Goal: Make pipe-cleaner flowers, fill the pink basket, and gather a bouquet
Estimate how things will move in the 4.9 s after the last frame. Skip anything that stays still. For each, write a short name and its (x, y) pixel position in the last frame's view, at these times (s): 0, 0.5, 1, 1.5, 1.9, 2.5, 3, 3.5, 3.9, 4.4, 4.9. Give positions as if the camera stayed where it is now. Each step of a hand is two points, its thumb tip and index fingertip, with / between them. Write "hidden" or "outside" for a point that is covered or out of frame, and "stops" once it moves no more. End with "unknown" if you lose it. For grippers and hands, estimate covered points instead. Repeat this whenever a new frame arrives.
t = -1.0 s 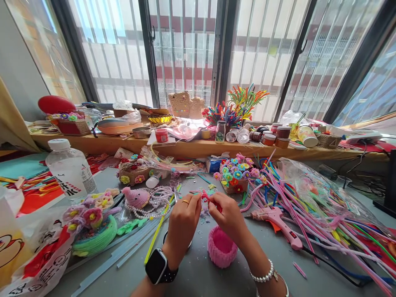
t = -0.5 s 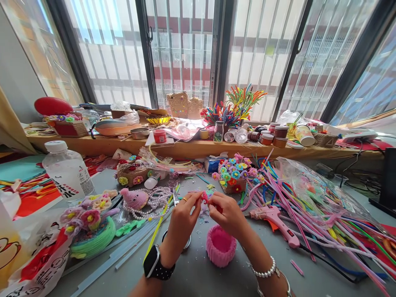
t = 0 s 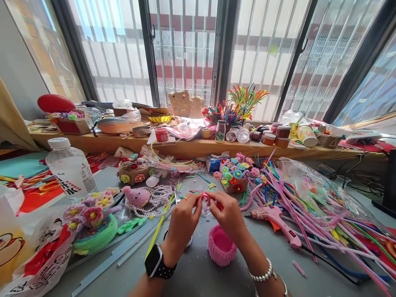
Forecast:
red-pink clay lump: (206, 196) (207, 198) (209, 201) (209, 202) (209, 204) (204, 195) (201, 199) (205, 204) (230, 186) (215, 195) (214, 195)
small clear plastic clay wrapper: (205, 198) (206, 199) (208, 204) (207, 206) (209, 208) (206, 199) (206, 206) (208, 211) (201, 194) (205, 199) (206, 197)
left hand: (201, 200)/(204, 198) (202, 201)/(208, 196) (209, 202)/(211, 203) (207, 203)/(208, 206) (206, 205)/(208, 209) (203, 198)/(204, 199) (201, 200)/(204, 205) (203, 202)/(203, 213) (200, 196)/(201, 199) (210, 204)/(210, 209) (206, 199)/(206, 201)
right hand: (212, 201)/(203, 194) (214, 201)/(204, 200) (216, 202)/(209, 203) (213, 204)/(208, 205) (214, 206)/(212, 210) (213, 200)/(209, 201) (212, 203)/(209, 210) (209, 207)/(209, 213) (227, 190)/(229, 178) (211, 199)/(210, 194) (212, 199)/(212, 192)

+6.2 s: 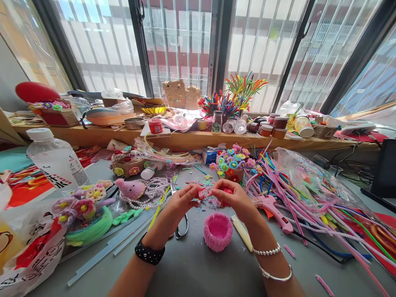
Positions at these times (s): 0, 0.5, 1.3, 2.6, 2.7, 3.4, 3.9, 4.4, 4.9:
red-pink clay lump: (226, 191) (225, 195) hidden (210, 186) (212, 182) (210, 186) (217, 182) (214, 181) (202, 190)
small clear plastic clay wrapper: (204, 194) (203, 200) (204, 203) (194, 187) (190, 185) (201, 184) (203, 183) (197, 191) (195, 187)
left hand: (198, 187)/(203, 192) (200, 189)/(200, 203) (200, 195)/(201, 210) (190, 182)/(192, 189) (187, 181)/(187, 186) (203, 189)/(202, 184) (199, 187)/(198, 182) (196, 186)/(196, 189) (194, 188)/(194, 189)
right hand: (212, 191)/(215, 193) (209, 196)/(212, 198) (209, 194)/(209, 202) (205, 189)/(209, 184) (211, 185)/(213, 181) (209, 187)/(210, 181) (220, 178)/(220, 173) (212, 185)/(217, 174) (200, 196)/(199, 189)

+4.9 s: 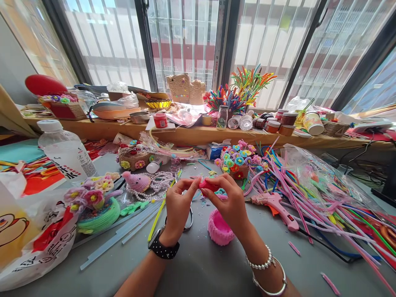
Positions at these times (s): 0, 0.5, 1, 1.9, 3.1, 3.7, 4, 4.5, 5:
red-pink clay lump: (209, 185) (225, 174) (221, 185) hidden (227, 191) (213, 183) (229, 173) (216, 182) (217, 185)
small clear plastic clay wrapper: (201, 181) (201, 181) (204, 187) (204, 195) (206, 189) (203, 183) stops
left hand: (200, 183)/(200, 184) (199, 179)/(199, 181) (202, 181)/(202, 186) (200, 183)/(202, 197) (203, 182)/(200, 189) (204, 183)/(201, 188) (203, 181)/(201, 186) (196, 177)/(206, 176) (203, 181)/(209, 174)
right hand: (207, 190)/(205, 183) (231, 172)/(230, 166) (223, 181)/(220, 174) (213, 195)/(215, 198) (225, 179)/(218, 177) (207, 187)/(205, 180) (225, 176)/(229, 165) (213, 184)/(214, 178) (217, 181)/(214, 179)

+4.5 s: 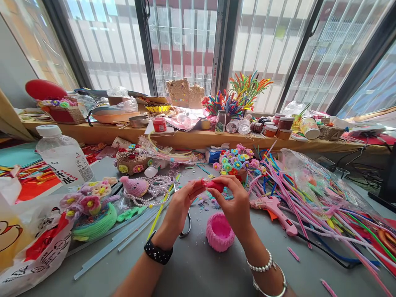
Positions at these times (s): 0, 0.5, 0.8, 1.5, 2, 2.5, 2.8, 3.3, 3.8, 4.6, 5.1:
red-pink clay lump: (215, 187) (215, 190) (219, 189) (223, 194) (218, 192) (214, 189) (223, 191) (221, 192) hidden hidden hidden
small clear plastic clay wrapper: (205, 183) (203, 185) (205, 183) (206, 191) (207, 191) (205, 185) (203, 187) (201, 190) (200, 192) (204, 202) (205, 201)
left hand: (195, 182)/(204, 181) (201, 186)/(208, 179) (208, 192)/(206, 182) (206, 196)/(206, 193) (206, 191)/(198, 178) (206, 190)/(206, 184) (205, 189)/(200, 183) (208, 196)/(204, 189) (205, 195)/(203, 192) (206, 206)/(202, 206) (208, 207)/(203, 205)
right hand: (212, 189)/(212, 183) (215, 186)/(213, 184) (219, 182)/(217, 182) (218, 184)/(212, 182) (215, 185)/(213, 184) (207, 190)/(205, 185) (213, 189)/(211, 177) (212, 192)/(203, 186) (210, 197)/(204, 195) (214, 202)/(211, 205) (215, 200)/(212, 203)

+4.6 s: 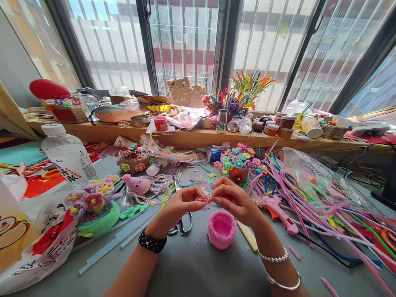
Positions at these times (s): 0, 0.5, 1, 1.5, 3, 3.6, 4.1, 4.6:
red-pink clay lump: hidden hidden hidden hidden (215, 188) (223, 183) (223, 186) hidden
small clear plastic clay wrapper: (205, 200) (206, 199) (207, 195) (205, 191) (206, 190) (205, 189) (204, 190) (208, 191)
left hand: (207, 204)/(204, 204) (209, 205)/(205, 203) (209, 202)/(206, 201) (209, 194)/(205, 192) (211, 194)/(213, 194) (210, 193)/(206, 188) (208, 191)/(207, 188) (206, 190)/(207, 196)
right hand: (215, 200)/(212, 202) (216, 198)/(213, 201) (217, 195)/(214, 199) (221, 184)/(218, 180) (209, 189)/(211, 186) (223, 178)/(221, 174) (214, 186)/(210, 178) (214, 189)/(213, 191)

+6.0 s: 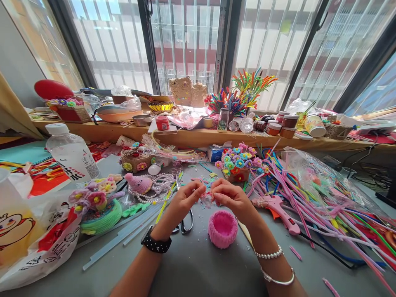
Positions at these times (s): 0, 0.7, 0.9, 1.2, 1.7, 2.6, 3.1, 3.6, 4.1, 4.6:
red-pink clay lump: hidden (224, 183) (223, 180) (214, 186) (223, 180) (219, 175) (217, 186) (223, 184) hidden hidden
small clear plastic clay wrapper: (207, 196) (207, 187) (206, 184) (206, 183) (202, 183) (203, 183) (206, 184) (209, 189) stops
left hand: (205, 188)/(203, 199) (206, 187)/(207, 192) (204, 186)/(205, 184) (204, 186)/(205, 184) (201, 183)/(202, 186) (203, 184)/(203, 184) (205, 185)/(203, 183) (211, 189)/(206, 179) (211, 189)/(205, 183) (212, 191)/(205, 185)
right hand: (215, 195)/(213, 204) (222, 182)/(220, 173) (221, 184)/(226, 170) (213, 189)/(211, 183) (223, 180)/(224, 171) (219, 182)/(218, 168) (213, 185)/(212, 176) (222, 178)/(216, 174) (214, 187)/(216, 194) (214, 186)/(215, 194)

